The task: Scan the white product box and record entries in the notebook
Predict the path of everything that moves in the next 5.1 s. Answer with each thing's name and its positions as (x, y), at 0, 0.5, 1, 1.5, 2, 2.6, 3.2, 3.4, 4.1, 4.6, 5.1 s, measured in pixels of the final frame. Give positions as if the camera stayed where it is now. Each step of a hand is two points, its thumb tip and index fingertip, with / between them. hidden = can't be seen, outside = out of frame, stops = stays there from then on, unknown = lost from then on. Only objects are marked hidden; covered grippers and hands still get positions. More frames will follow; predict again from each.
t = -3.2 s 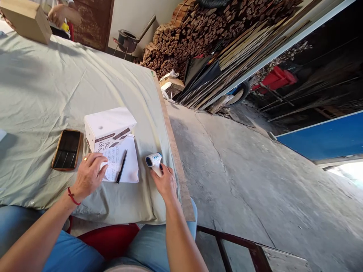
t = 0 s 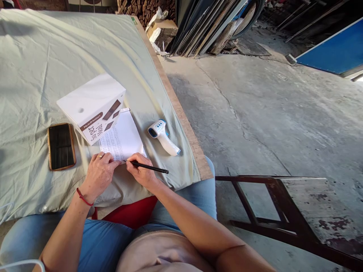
white Super Meal box: (92, 108) (92, 108) (92, 108) (92, 108) (92, 108) (92, 108) (92, 120) (97, 129) (95, 129) (95, 129) (88, 126)
white and blue handheld scanner: (163, 137) (163, 137) (163, 137) (163, 137) (163, 137) (163, 137) (158, 130) (142, 144) (120, 157) (116, 164) (132, 157)
black pen: (147, 166) (150, 166) (148, 167) (149, 167) (154, 168) (132, 153) (114, 161) stops
left hand: (112, 164)/(121, 164) (112, 163)/(120, 164) (112, 163)/(121, 163) (112, 163)/(121, 164) (112, 163)/(119, 164) (88, 145)/(78, 143) (91, 144)/(77, 130) (88, 145)/(85, 137) (90, 147)/(90, 137) (96, 151)/(91, 138) (89, 147)/(82, 133)
right hand: (128, 162)/(129, 166) (130, 162)/(131, 166) (129, 162)/(130, 167) (131, 161)/(132, 166) (133, 160)/(134, 163) (142, 143)/(131, 134) (155, 139)/(157, 135) (138, 154)/(136, 158) (118, 162)/(121, 168) (116, 166)/(117, 168) (129, 160)/(126, 160)

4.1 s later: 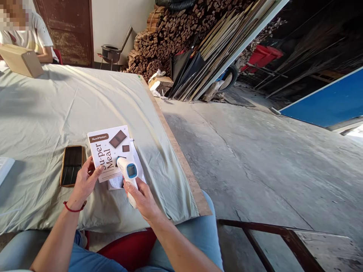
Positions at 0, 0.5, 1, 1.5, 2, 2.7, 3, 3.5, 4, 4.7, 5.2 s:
white Super Meal box: (109, 152) (110, 152) (105, 149) (101, 143) (109, 144) stops
white and blue handheld scanner: (129, 175) (128, 178) (139, 173) (149, 159) (157, 160) (154, 167) stops
black pen: (122, 183) (122, 183) (122, 183) (122, 183) (122, 183) (124, 179) (156, 186) (147, 191) stops
left hand: (103, 166)/(103, 158) (108, 170)/(103, 159) (103, 165)/(97, 154) (101, 164)/(80, 148) (101, 162)/(91, 149) (116, 180)/(120, 179) (116, 182)/(121, 181) (117, 187)/(120, 192) stops
right hand: (125, 182)/(126, 189) (123, 184)/(123, 188) (134, 181)/(131, 181) (144, 169)/(149, 160) (154, 168)/(156, 160) (137, 173)/(132, 174) (147, 180)/(150, 183) (132, 188)/(133, 190) (130, 188)/(130, 192) stops

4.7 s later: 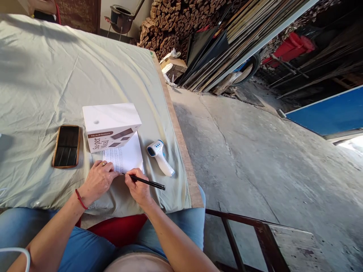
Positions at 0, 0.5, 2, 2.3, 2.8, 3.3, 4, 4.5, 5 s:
white Super Meal box: (111, 126) (111, 126) (111, 126) (111, 126) (111, 126) (111, 126) (105, 134) (106, 134) (104, 128)
white and blue handheld scanner: (159, 156) (159, 156) (159, 156) (159, 156) (159, 156) (161, 149) (131, 162) (123, 165) (122, 165)
black pen: (145, 181) (143, 181) (144, 181) (144, 181) (149, 188) (133, 147) stops
left hand: (112, 172)/(118, 176) (112, 172)/(117, 176) (112, 173)/(118, 176) (111, 172)/(117, 176) (108, 173)/(103, 177) (99, 147)/(84, 125) (95, 144)/(90, 134) (96, 146)/(92, 135) unknown
right hand: (127, 174)/(127, 178) (126, 174)/(126, 179) (128, 174)/(128, 178) (129, 174)/(129, 178) (140, 169)/(135, 165) (146, 153)/(144, 143) (123, 171)/(125, 176) (116, 169)/(118, 174) (115, 171)/(116, 176)

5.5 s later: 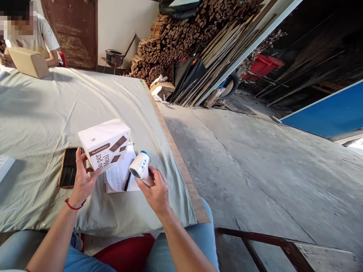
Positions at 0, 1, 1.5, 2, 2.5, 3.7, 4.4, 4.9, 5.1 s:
white and blue handheld scanner: (141, 168) (154, 165) (158, 172) stops
black pen: (127, 182) (127, 182) (126, 176) (143, 194) (146, 186) stops
left hand: (101, 167)/(80, 148) (110, 187)/(114, 186) (111, 186)/(115, 188) (115, 187)/(122, 188) stops
right hand: (136, 177)/(143, 168) (151, 172)/(154, 165) (137, 172)/(132, 172) (133, 188)/(132, 187) (131, 186)/(131, 189) (132, 187)/(131, 189) (132, 186)/(133, 189) stops

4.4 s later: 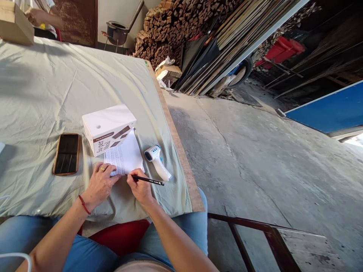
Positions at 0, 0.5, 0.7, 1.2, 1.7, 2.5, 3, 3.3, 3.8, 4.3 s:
black pen: (145, 179) (147, 179) (148, 179) (147, 183) (141, 163) (124, 193) (129, 244) (130, 244) (141, 188) (159, 199)
white paper notebook: (124, 155) (124, 155) (124, 155) (124, 155) (124, 155) (124, 152) (123, 193) (120, 193) (121, 198) (116, 197)
left hand: (112, 176)/(122, 175) (112, 176)/(122, 176) (112, 176)/(121, 176) (98, 161)/(96, 162) (94, 156)/(84, 147) unknown
right hand: (130, 175)/(130, 178) (130, 174)/(131, 177) (132, 174)/(132, 177) (139, 164)/(136, 161) (127, 157)/(129, 148) (115, 173)/(108, 173) (117, 227)/(108, 226) (109, 226)/(107, 219) (129, 177)/(131, 169) (131, 171)/(140, 176)

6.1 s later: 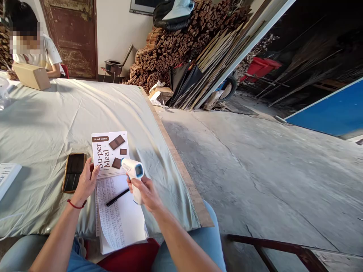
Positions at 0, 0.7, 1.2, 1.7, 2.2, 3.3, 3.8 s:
white Super Meal box: (110, 154) (111, 154) (111, 154) (112, 156) (110, 151) (114, 150) (119, 149)
white and blue handheld scanner: (134, 175) (125, 179) (129, 178) (143, 170) (150, 171) (155, 175) (155, 175)
black pen: (118, 197) (118, 197) (118, 197) (118, 197) (118, 197) (117, 193) (135, 204)
left hand: (99, 166)/(95, 158) (102, 170)/(99, 159) (102, 168)/(99, 158) (99, 167)/(94, 158) (101, 165)/(93, 155) (101, 165)/(97, 160) (105, 171)/(98, 164)
right hand: (130, 179)/(131, 186) (120, 181)/(123, 187) (123, 184)/(125, 184) (138, 179)/(138, 174) (151, 179)/(154, 171) (136, 186)/(131, 187) (143, 188)/(143, 189)

